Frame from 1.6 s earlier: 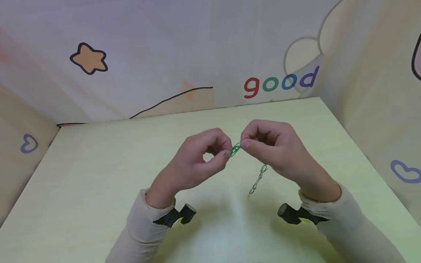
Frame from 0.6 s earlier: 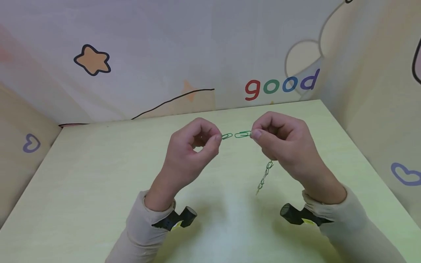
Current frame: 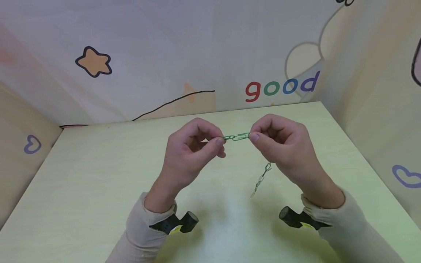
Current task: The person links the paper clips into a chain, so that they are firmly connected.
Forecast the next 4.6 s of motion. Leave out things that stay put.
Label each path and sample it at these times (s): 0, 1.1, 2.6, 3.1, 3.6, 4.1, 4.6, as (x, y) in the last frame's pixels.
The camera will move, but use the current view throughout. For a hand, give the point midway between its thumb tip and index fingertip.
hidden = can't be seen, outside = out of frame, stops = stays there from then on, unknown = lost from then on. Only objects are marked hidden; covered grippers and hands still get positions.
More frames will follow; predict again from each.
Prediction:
paper clip chain: (266, 169) (260, 171) (259, 172) (245, 170) (234, 177) (240, 177) (274, 157)
green paper clip: (229, 137) (230, 134) (224, 136) (221, 139) (227, 147) (234, 145) (294, 105)
left hand: (221, 140) (229, 140) (216, 140) (213, 139) (223, 145) (230, 144) (259, 181)
right hand: (252, 137) (257, 133) (253, 138) (234, 148) (233, 151) (239, 150) (290, 119)

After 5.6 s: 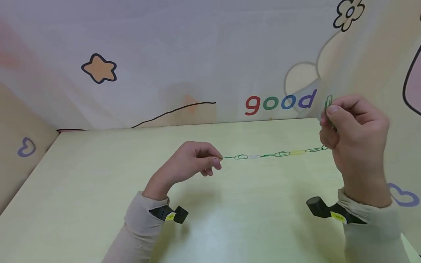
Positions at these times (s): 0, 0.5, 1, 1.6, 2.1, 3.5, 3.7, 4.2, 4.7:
paper clip chain: (280, 154) (256, 150) (242, 176) (244, 181) (241, 188) (244, 186) (248, 187) (244, 168) (232, 164)
green paper clip: (329, 102) (274, 133) (251, 144) (246, 146) (237, 150) hidden hidden hidden hidden
left hand: (221, 160) (208, 142) (209, 141) (229, 145) (229, 151) (229, 158) (228, 162) (217, 151) (209, 145)
right hand: (323, 113) (278, 135) (256, 147) (251, 148) (242, 155) (242, 154) (248, 150) (251, 147) (245, 155)

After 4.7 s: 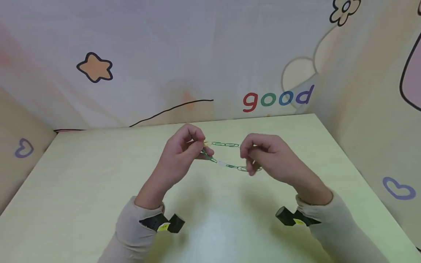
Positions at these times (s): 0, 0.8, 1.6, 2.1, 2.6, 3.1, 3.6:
paper clip chain: (230, 161) (219, 160) (214, 177) (213, 182) stops
left hand: (207, 142) (202, 155) (206, 171) (205, 177) (202, 176) (202, 179) (201, 173)
right hand: (243, 152) (237, 150) (225, 170) (224, 177) (226, 178) (224, 174) (227, 171)

